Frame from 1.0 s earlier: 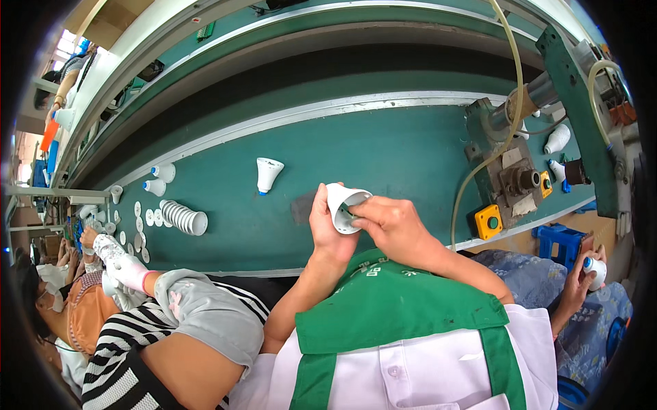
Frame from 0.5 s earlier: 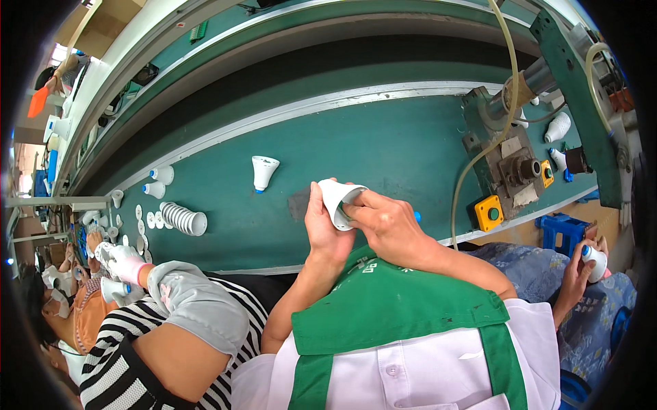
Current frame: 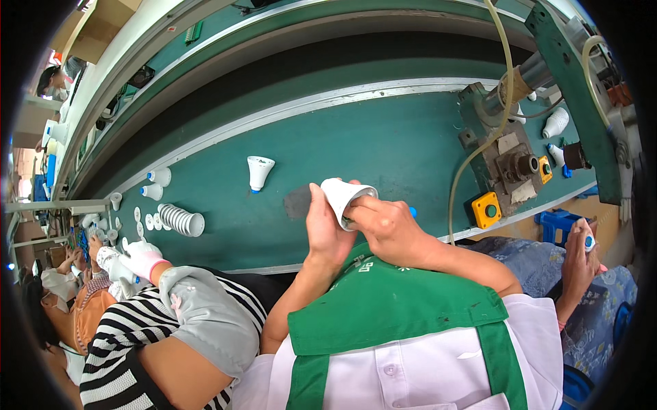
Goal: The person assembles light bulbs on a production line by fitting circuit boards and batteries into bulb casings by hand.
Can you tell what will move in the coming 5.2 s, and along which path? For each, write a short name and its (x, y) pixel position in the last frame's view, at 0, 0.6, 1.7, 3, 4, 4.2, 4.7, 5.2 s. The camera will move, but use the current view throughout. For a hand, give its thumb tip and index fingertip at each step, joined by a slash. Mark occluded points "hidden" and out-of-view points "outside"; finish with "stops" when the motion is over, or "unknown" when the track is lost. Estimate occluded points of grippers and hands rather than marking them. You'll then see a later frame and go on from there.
white bulb casing: (346, 200) (360, 198) (348, 190) (310, 201) (242, 245) (243, 238) (237, 214) (200, 209)
blue cylindrical battery: (413, 212) hidden hidden (339, 214) (268, 248) (270, 238) (261, 218) (224, 214)
left hand: (313, 185)/(343, 180) (334, 195)/(346, 197) (328, 199)/(343, 199) (292, 223)/(304, 204) (234, 270)/(241, 251) (235, 262)/(242, 244) (226, 236)/(236, 223) (195, 233)/(199, 214)
right hand: (363, 222)/(346, 211) (373, 215)/(366, 214) (355, 196)/(356, 194) (348, 217)/(330, 199) unknown

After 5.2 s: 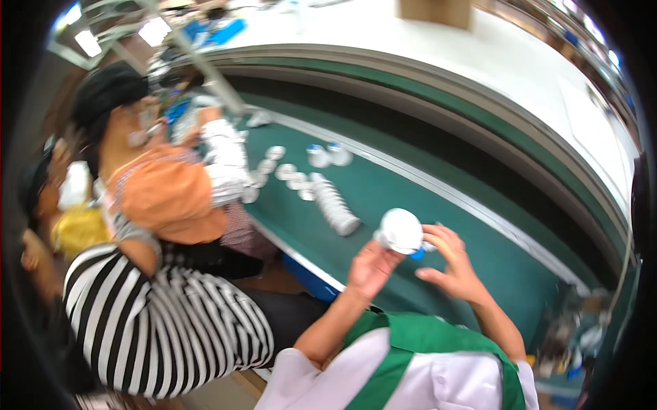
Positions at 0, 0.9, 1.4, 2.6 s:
white bulb casing: (399, 231) (403, 258) (443, 260) (444, 290)
blue cylindrical battery: (417, 253) (435, 277) (460, 279) (464, 298)
small green circuit board: hidden (392, 268) (430, 269) (440, 301)
left hand: (377, 242)/(391, 231) (380, 258)/(396, 249) (402, 264)/(418, 254) (428, 291)/(440, 282)
right hand: (417, 277)/(423, 238) (428, 289)/(432, 269) (456, 288)/(451, 278) (460, 322)/(469, 313)

